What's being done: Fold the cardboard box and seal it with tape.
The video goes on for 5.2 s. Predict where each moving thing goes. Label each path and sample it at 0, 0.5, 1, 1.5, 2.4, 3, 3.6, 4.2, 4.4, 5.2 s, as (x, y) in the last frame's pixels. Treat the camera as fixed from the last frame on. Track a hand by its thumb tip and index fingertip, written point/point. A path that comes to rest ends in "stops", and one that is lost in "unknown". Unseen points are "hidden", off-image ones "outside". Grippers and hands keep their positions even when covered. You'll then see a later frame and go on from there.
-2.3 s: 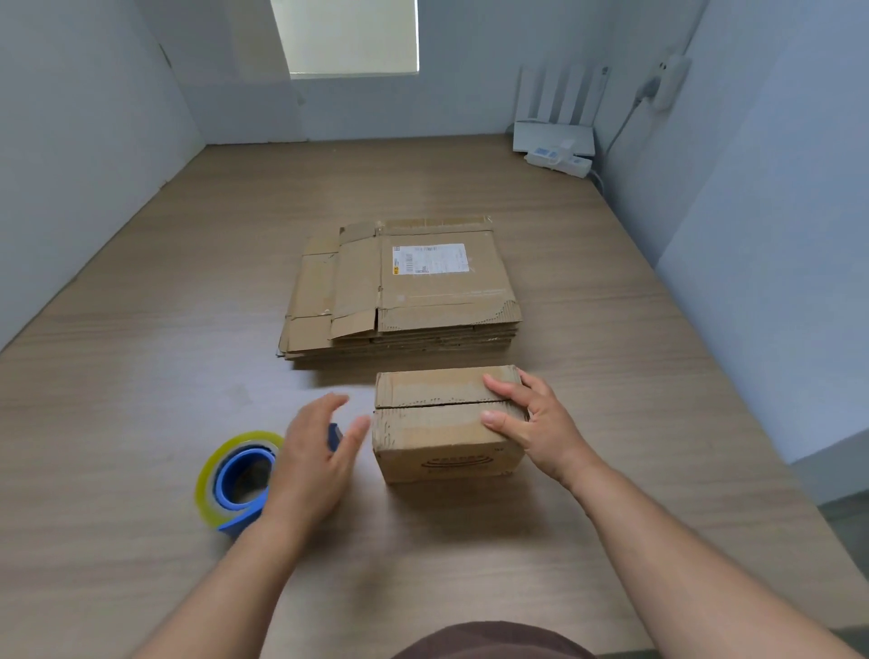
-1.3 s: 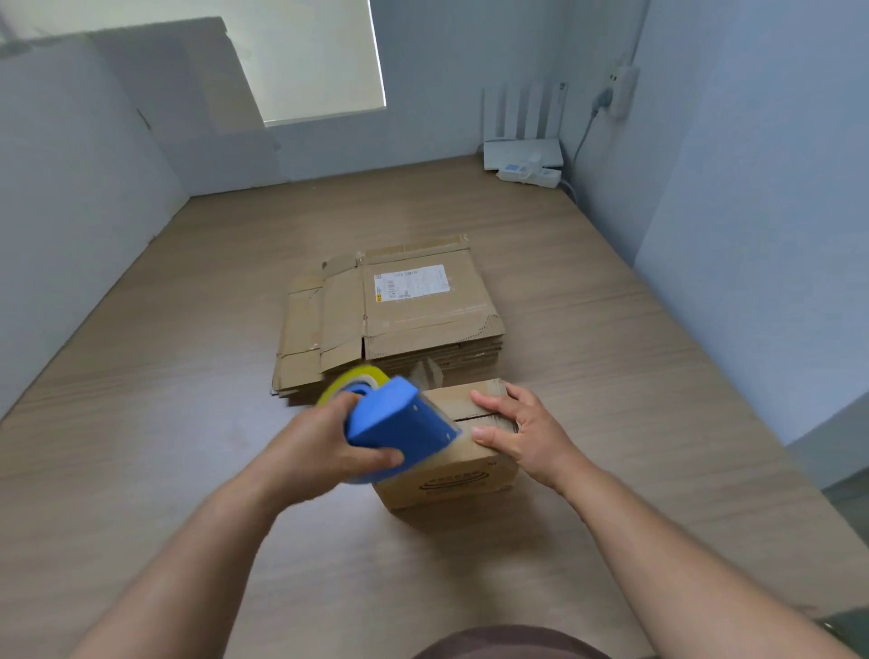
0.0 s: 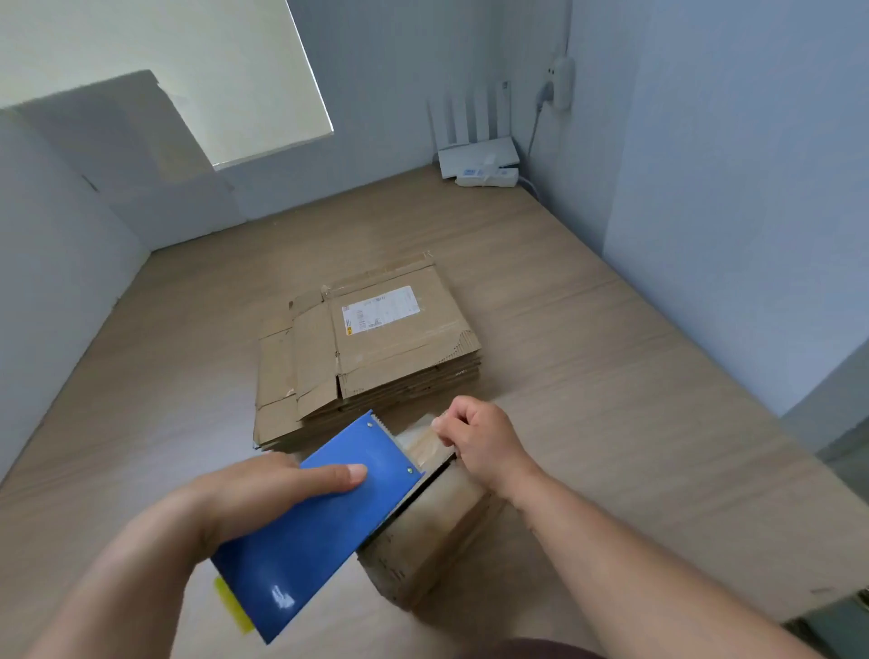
small brown cardboard box: (429, 516) (429, 516) (429, 516) (429, 516) (430, 524) (415, 518) (406, 496) (400, 492) (405, 488) (417, 472)
blue tape dispenser with yellowish tape roll: (312, 530) (332, 546) (356, 545) (374, 511) (362, 515) outside (258, 590) (260, 559) stops
left hand: (371, 467)/(331, 519) (385, 474)/(351, 524) (406, 485)/(381, 531) (435, 451)/(398, 485) (413, 455)/(381, 492) (267, 610)/outside (284, 547)/(257, 581) (355, 490)/(310, 458) (344, 481)/(342, 480) (451, 523)/(398, 523)
right hand: (432, 422)/(445, 438) (455, 423)/(467, 447) (468, 415)/(471, 431) (483, 424)/(490, 439) (455, 428)/(474, 444) (453, 431)/(474, 445) (459, 425)/(476, 446) (459, 424)/(477, 447) (455, 423)/(477, 447) (397, 482)/(452, 396)

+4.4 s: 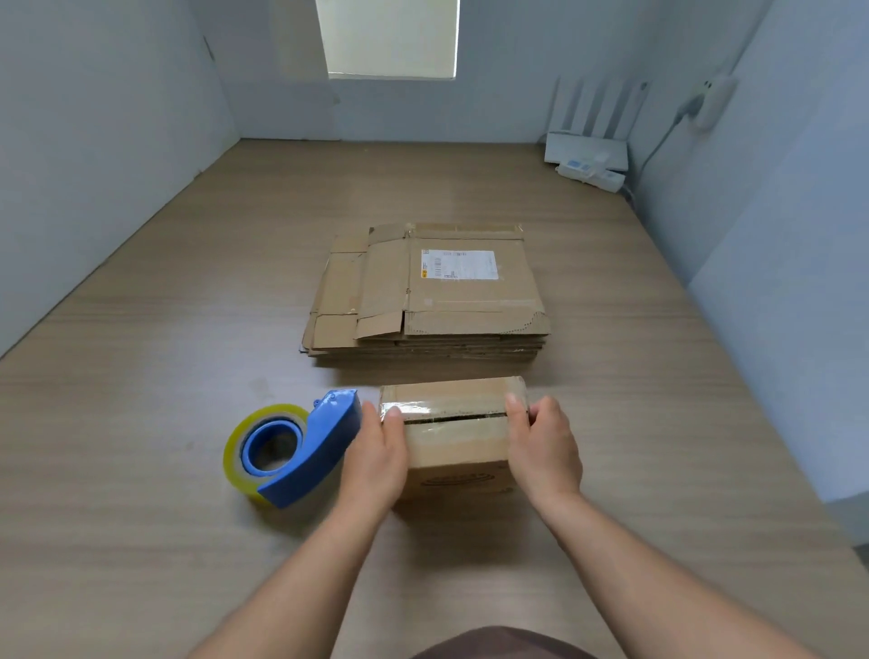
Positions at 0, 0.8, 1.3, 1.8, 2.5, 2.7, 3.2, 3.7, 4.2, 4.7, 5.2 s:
small brown cardboard box: (454, 433) (470, 423) (471, 423) (465, 420) (486, 424) stops
blue tape dispenser with yellowish tape roll: (291, 450) (291, 450) (291, 450) (290, 444) (352, 426) (382, 435) (403, 444) (418, 445) (341, 466) (354, 460) (342, 475)
left hand: (395, 407)/(386, 407) (488, 480)/(432, 463) (473, 477)/(440, 446) (345, 419)/(295, 415) (373, 430)/(357, 419) (385, 451)/(389, 426) (403, 468)/(415, 428) (420, 452)/(422, 431) (389, 444)/(346, 456) (409, 440)/(343, 447) (395, 452)/(336, 458)
right hand: (514, 392)/(526, 422) (444, 426)/(515, 367) (465, 483)/(471, 402) (462, 484)/(468, 403) (473, 409)/(479, 360) (458, 386)/(443, 356) (467, 405)/(443, 407) (479, 381)/(483, 394) (564, 441)/(564, 464) (548, 453)/(550, 475) (548, 426)/(555, 456)

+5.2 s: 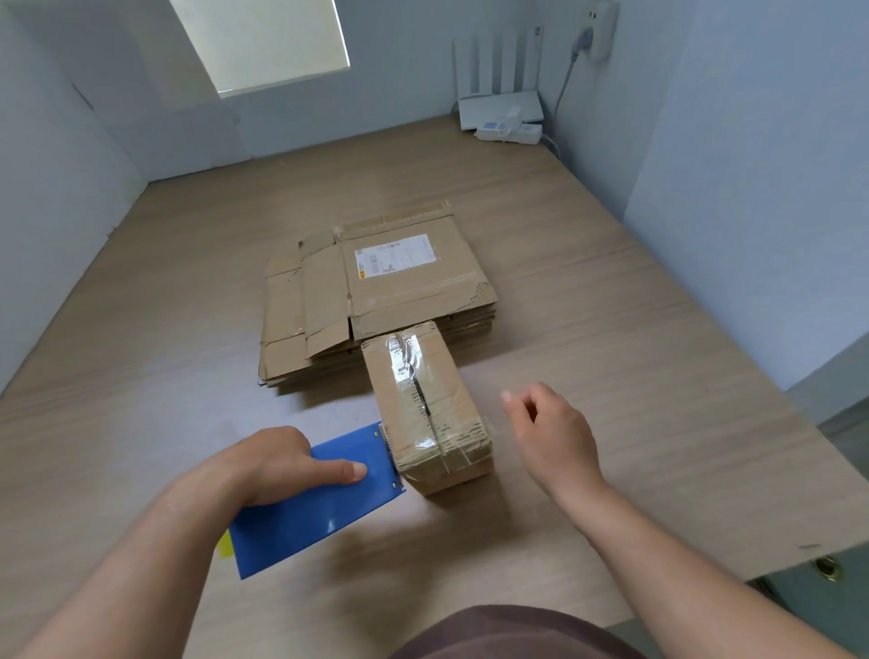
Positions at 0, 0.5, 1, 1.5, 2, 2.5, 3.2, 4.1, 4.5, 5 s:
small brown cardboard box: (426, 406) (426, 410) (429, 410) (426, 409) (429, 407) (430, 409) (433, 408) (428, 411) (432, 408) (456, 420)
blue tape dispenser with yellowish tape roll: (312, 499) (310, 515) (291, 504) (289, 519) stops
left hand: (364, 460)/(309, 482) (363, 464)/(311, 485) (324, 489)/(290, 486) (409, 430)/(393, 413) (402, 426)/(391, 406) (431, 455)/(398, 385) (428, 457)/(387, 395) (404, 463)/(402, 426) (463, 471)/(450, 428) (410, 407)/(360, 351)
right hand: (508, 393)/(521, 420) (465, 413)/(493, 431) (464, 412)/(474, 392) (466, 405)/(464, 396) (474, 394)/(465, 392) (468, 450)/(440, 388) (467, 446)/(440, 393) (466, 442)/(441, 393) (458, 418)/(465, 366) (498, 414)/(476, 348)

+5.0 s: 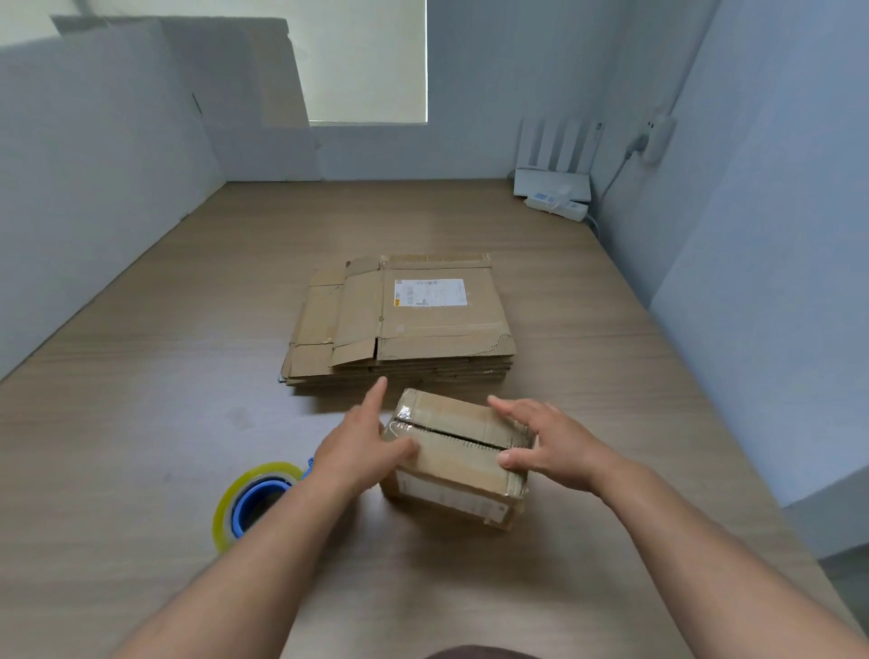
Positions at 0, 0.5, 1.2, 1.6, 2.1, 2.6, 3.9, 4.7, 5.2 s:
small brown cardboard box: (456, 455) (462, 466) (434, 430) (431, 431) (435, 432) (446, 430) (446, 430) (426, 429) (423, 430)
blue tape dispenser with yellowish tape roll: (282, 511) (282, 511) (282, 511) (283, 503) (293, 482) (346, 455) (323, 474) (297, 495) (255, 484)
left hand: (416, 433)/(382, 371) (471, 529)/(428, 417) (395, 457)/(366, 419) (339, 500)/(287, 506) (327, 486)/(305, 487) (359, 464)/(356, 445) (378, 456)/(317, 463) (352, 472)/(300, 487) (327, 470)/(296, 465)
right hand: (496, 459)/(489, 393) (485, 400)/(517, 379) (453, 482)/(441, 415) (444, 487)/(435, 415) (432, 463)/(440, 412) (416, 403)/(418, 366) (507, 465)/(509, 480) (440, 450)/(477, 410) (438, 447)/(468, 407)

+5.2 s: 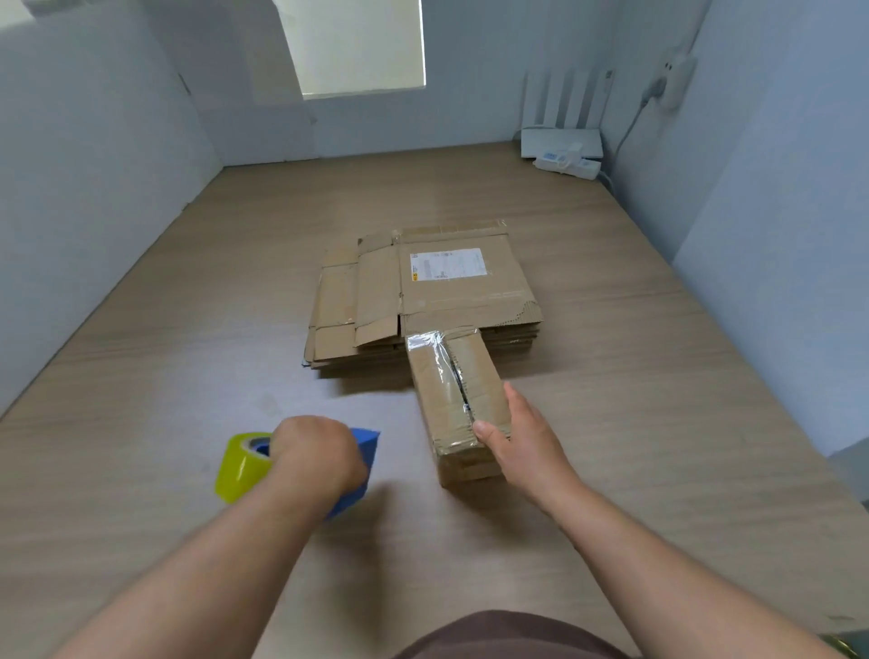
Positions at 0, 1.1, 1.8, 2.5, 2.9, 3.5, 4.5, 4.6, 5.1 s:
small brown cardboard box: (459, 405) (464, 402) (467, 404) (463, 401) (465, 399) (462, 401) (471, 395) (468, 396) (486, 379)
blue tape dispenser with yellowish tape roll: (297, 470) (319, 491) stops
left hand: (365, 452)/(333, 449) (448, 417)/(405, 382) (447, 441)/(445, 378) (444, 456)/(413, 410) (431, 436)/(433, 394) (449, 480)/(411, 425) (424, 377)/(409, 372) (434, 365)/(434, 372) (386, 335)/(431, 364)
right hand: (475, 422)/(500, 380) (503, 398)/(493, 377) (524, 428)/(476, 392) (497, 459)/(494, 405) (496, 452)/(492, 398) (500, 456)/(493, 402) (494, 360)/(498, 363) (488, 359)/(482, 378) (567, 299)/(522, 355)

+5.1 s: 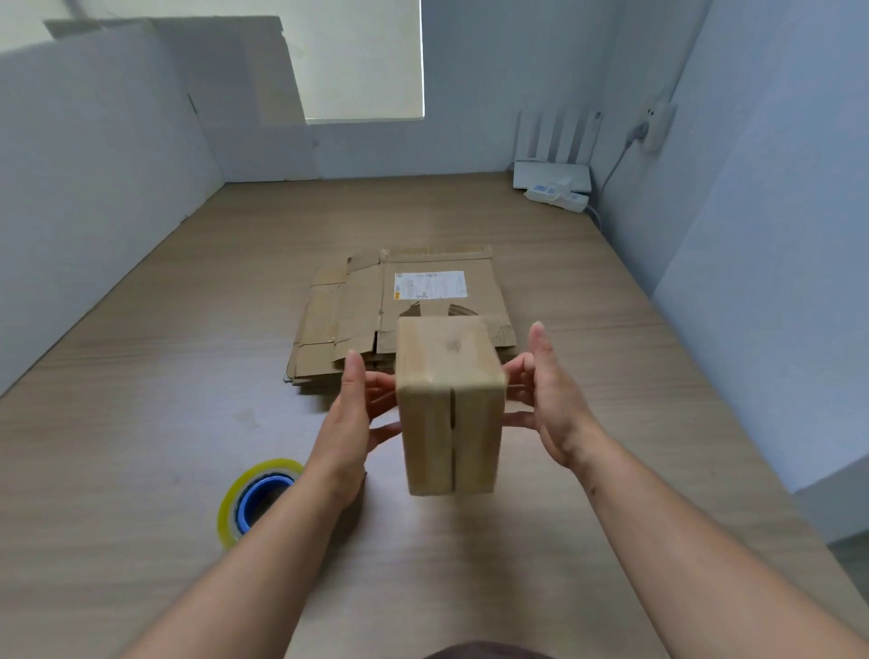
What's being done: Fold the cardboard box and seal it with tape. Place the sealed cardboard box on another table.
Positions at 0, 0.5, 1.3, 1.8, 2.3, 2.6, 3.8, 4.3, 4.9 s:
small brown cardboard box: (451, 401) (441, 434) (459, 427) (448, 421) (440, 428) (449, 443) hidden hidden hidden
left hand: (357, 355)/(403, 384) (446, 426)/(400, 392) (466, 475)/(430, 374) (457, 467)/(390, 364) (394, 423)/(393, 445) (391, 444)/(380, 480) unknown
right hand: (532, 327)/(491, 379) (440, 424)/(473, 391) (466, 379)/(487, 331) (460, 327)/(488, 337) (483, 434)/(501, 462) (506, 440)/(526, 471) unknown

